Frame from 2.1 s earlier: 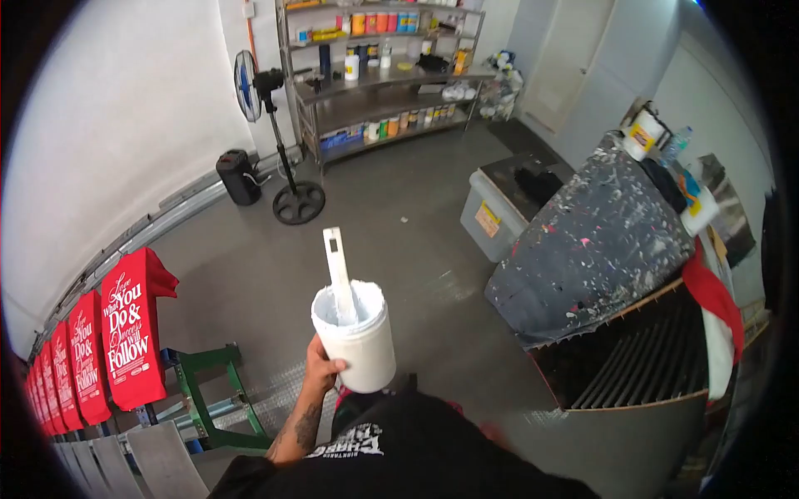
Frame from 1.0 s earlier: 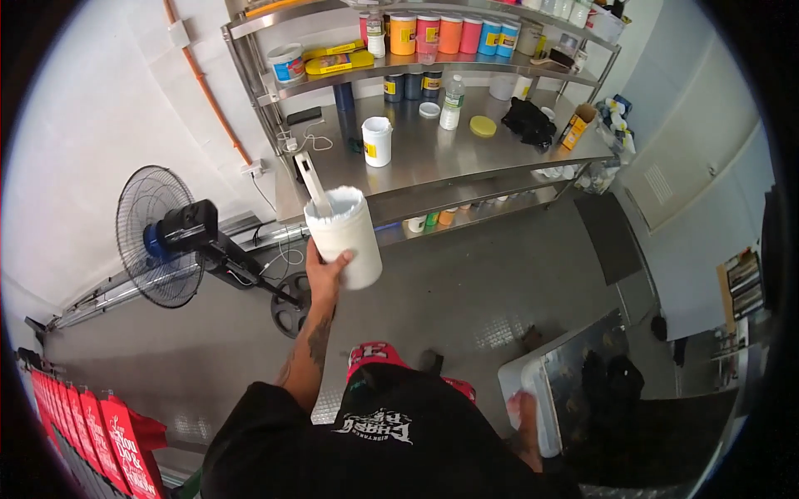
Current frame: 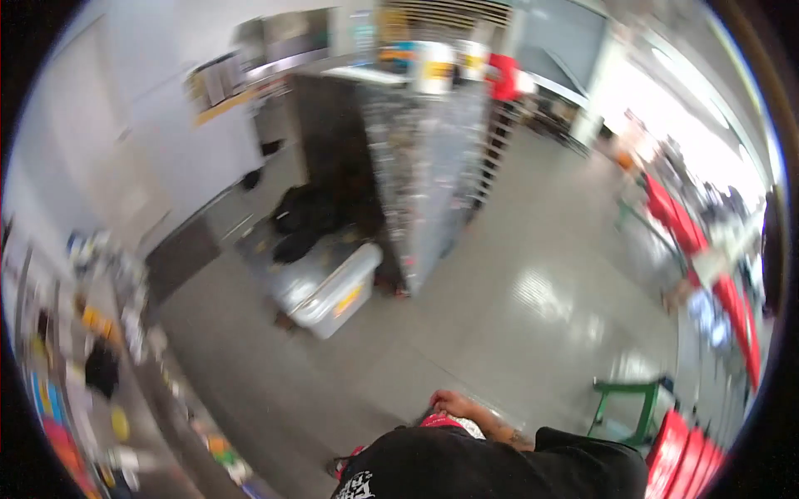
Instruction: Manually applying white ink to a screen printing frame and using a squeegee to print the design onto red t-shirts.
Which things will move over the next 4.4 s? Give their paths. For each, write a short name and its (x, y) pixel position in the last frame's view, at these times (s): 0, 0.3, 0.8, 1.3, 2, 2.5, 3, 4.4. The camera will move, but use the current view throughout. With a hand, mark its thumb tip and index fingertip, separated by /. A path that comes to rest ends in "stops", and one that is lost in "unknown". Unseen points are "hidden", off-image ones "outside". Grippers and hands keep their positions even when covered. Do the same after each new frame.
left hand: (230, 491)/(233, 487) (352, 343)/(345, 344) (528, 275)/(522, 273) (619, 279)/(614, 279) (654, 274)/(652, 275) (678, 305)/(675, 305) (695, 323)/(693, 322) (736, 361)/(734, 363)
right hand: (442, 404)/(437, 403) (527, 385)/(522, 380) (544, 424)/(540, 427) (592, 377)/(588, 375) (686, 308)/(683, 310) (710, 340)/(709, 340) (696, 372)/(695, 373) (725, 395)/(723, 398)

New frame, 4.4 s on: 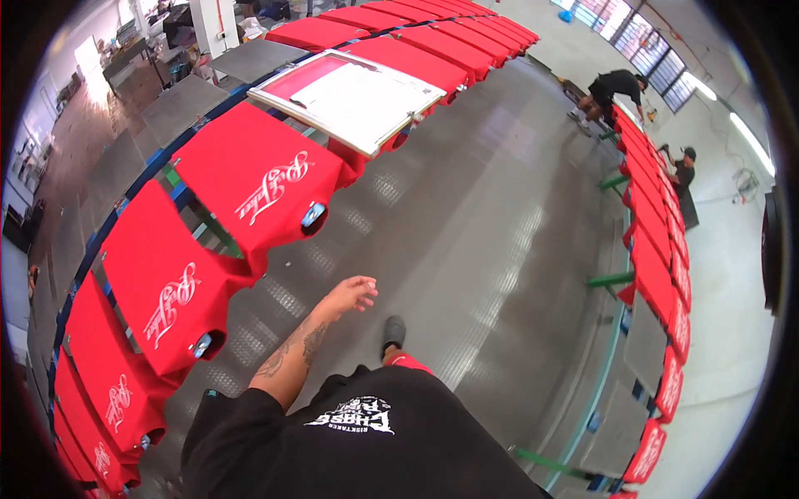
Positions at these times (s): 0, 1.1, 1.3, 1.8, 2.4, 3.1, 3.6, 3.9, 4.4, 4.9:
metal-handled squeegee: (320, 82) (330, 70) (319, 90) (355, 79) (400, 80) (365, 60) (360, 91) (377, 97) (399, 113) (393, 112)
left hand: (372, 283)/(373, 284) (418, 135)/(427, 141) (415, 131)/(425, 136) (416, 129)/(425, 140) (420, 129)/(420, 138) (409, 125)/(411, 136) (379, 117)/(371, 118) (354, 120)/(352, 112) (375, 137)/(371, 129) (361, 132)/(358, 127)
right hand: (462, 404)/(463, 404) (337, 76)/(329, 73) (324, 87)/(314, 85) (363, 85)/(354, 86) (418, 99)/(407, 99) (378, 66)/(368, 67) (368, 95)/(362, 94) (402, 84)/(394, 82) (424, 99)/(417, 96) (413, 94)/(407, 93)

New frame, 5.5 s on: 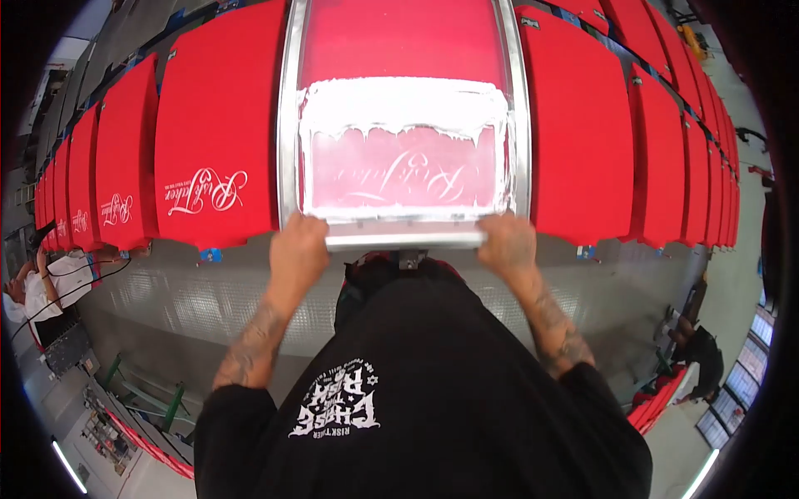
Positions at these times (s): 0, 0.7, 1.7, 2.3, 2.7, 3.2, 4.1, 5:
aluminium screen printing frame: (404, 110) (404, 110) (403, 116) (406, 116) (405, 123) (416, 103) (446, 129) (435, 132)
metal-handled squeegee: (403, 235) (411, 48) (403, 80) (406, 239) (525, 132) (550, 138) (542, 157) (473, 98)
left hand: (320, 232)/(321, 225) (331, 72)/(323, 54) (409, 261)/(411, 281) (417, 267)/(410, 283) (279, 193)/(264, 193) (263, 184)/(280, 196) (313, 177)/(316, 184) (327, 178)/(339, 187)
right hand: (483, 232)/(482, 222) (488, 75)/(486, 56) (436, 87)/(425, 72) (444, 247)/(431, 231) (530, 141)/(528, 140) (561, 156)/(547, 149) (554, 153)/(544, 150) (498, 131)/(504, 115)

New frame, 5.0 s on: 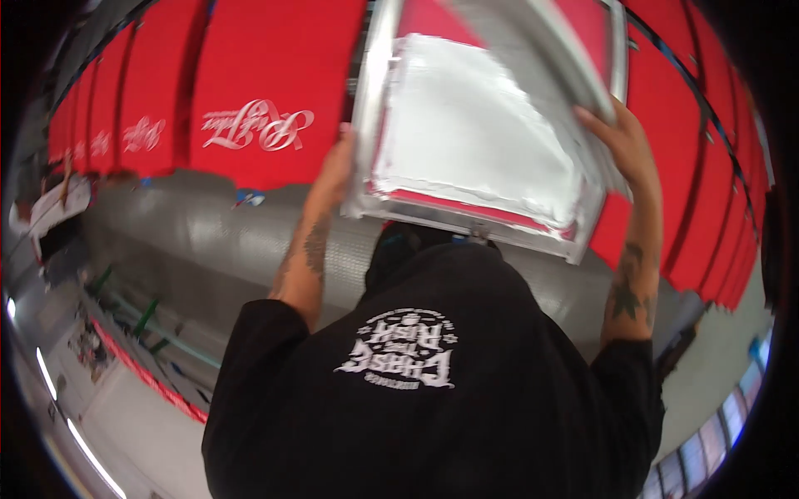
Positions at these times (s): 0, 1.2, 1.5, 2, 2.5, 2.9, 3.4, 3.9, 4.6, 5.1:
aluminium screen printing frame: (487, 100) (493, 95) (493, 95) (493, 95) (493, 95) (493, 95) (493, 95) (488, 90) (482, 101) (484, 126)
metal-handled squeegee: (556, 69) (501, 106) (477, 225) (479, 220) (489, 169) (496, 110) (517, 46) (503, 66) (480, 184) (562, 139)
left hand: (349, 124)/(360, 139) (414, 95)/(411, 87) (387, 202)/(395, 197) (393, 197)/(397, 194) (397, 154)/(397, 148) (410, 92)/(408, 86) (432, 43)/(427, 25) (464, 244)/(454, 260) (474, 245)/(463, 262) (427, 205)/(412, 212)
right hand: (581, 114)/(584, 100) (566, 146)/(570, 140) (546, 244)/(545, 233) (545, 236)/(548, 230) (555, 198)/(558, 189) (556, 140)/(566, 136) (578, 86)/(580, 69) (532, 81)/(526, 64) (518, 197)/(509, 186) (573, 178)/(581, 169)

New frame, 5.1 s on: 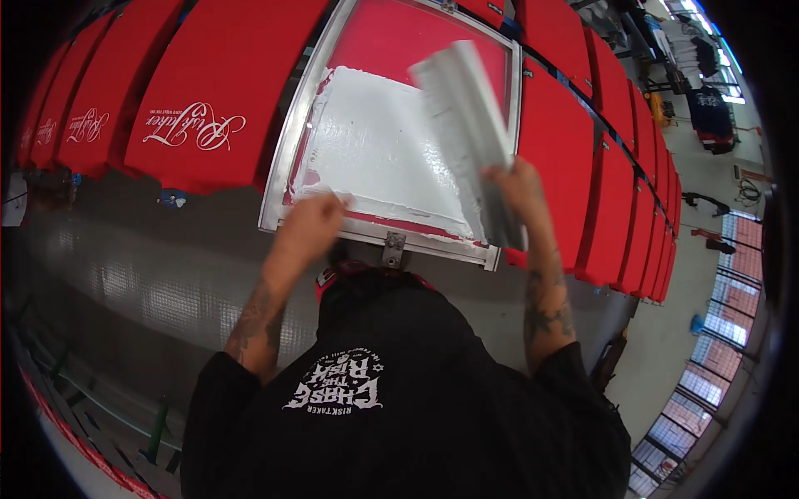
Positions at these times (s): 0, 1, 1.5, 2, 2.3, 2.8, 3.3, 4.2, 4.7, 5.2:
aluminium screen printing frame: (402, 125) (443, 132) (435, 156) (419, 154) (424, 156) (430, 142) stops
metal-handled squeegee: (474, 140) (525, 174) (519, 193) (525, 181) (452, 129) (431, 235) (431, 213) (433, 206) (447, 134) (451, 115)
left hand: (346, 201)/(330, 214) (295, 164)/(292, 183) (301, 166)/(296, 187) (311, 176)/(313, 195) (320, 161)/(313, 158) (350, 227)/(365, 212) (356, 195)/(364, 188) (361, 193)/(362, 183) (386, 123)/(380, 109) (401, 103)/(398, 80)
right hand: (487, 173)/(494, 167) (533, 190)/(524, 183) (531, 188)/(519, 182) (530, 193)/(521, 189) (484, 150)/(484, 132) (494, 256)/(493, 239) (489, 233)/(488, 221) (487, 227)/(488, 215) (492, 162)/(497, 155) (490, 138)/(486, 120)

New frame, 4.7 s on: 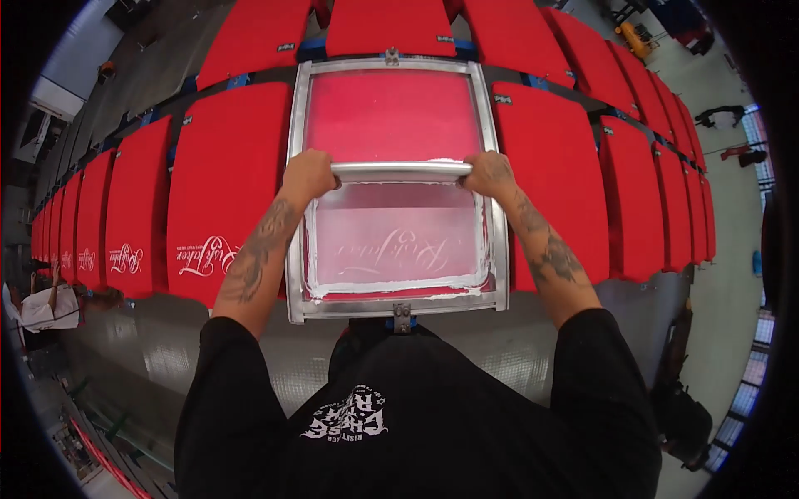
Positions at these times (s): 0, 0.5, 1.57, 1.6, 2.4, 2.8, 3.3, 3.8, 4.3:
aluminium screen printing frame: (396, 185) (396, 185) (388, 192) (388, 191) (391, 202) stops
metal-handled squeegee: (401, 172) (398, 151) (399, 280) (400, 292) (400, 174) (394, 160) (395, 192) (399, 292) (391, 207)
left hand: (334, 185)/(325, 173) (337, 161)/(327, 139) (411, 323)/(410, 340) (412, 324)/(411, 341) (412, 323)/(406, 330) (408, 316)/(406, 324) (373, 311)/(369, 309) (322, 300)/(330, 289) (322, 216)/(320, 210)
right hand: (463, 183)/(468, 173) (452, 158)/(444, 140) (438, 269)/(424, 260) (439, 288)/(425, 279) (443, 192)/(444, 170) (438, 180)/(436, 156) (426, 202)/(420, 193) (480, 290)/(474, 278) (452, 215)/(461, 205)

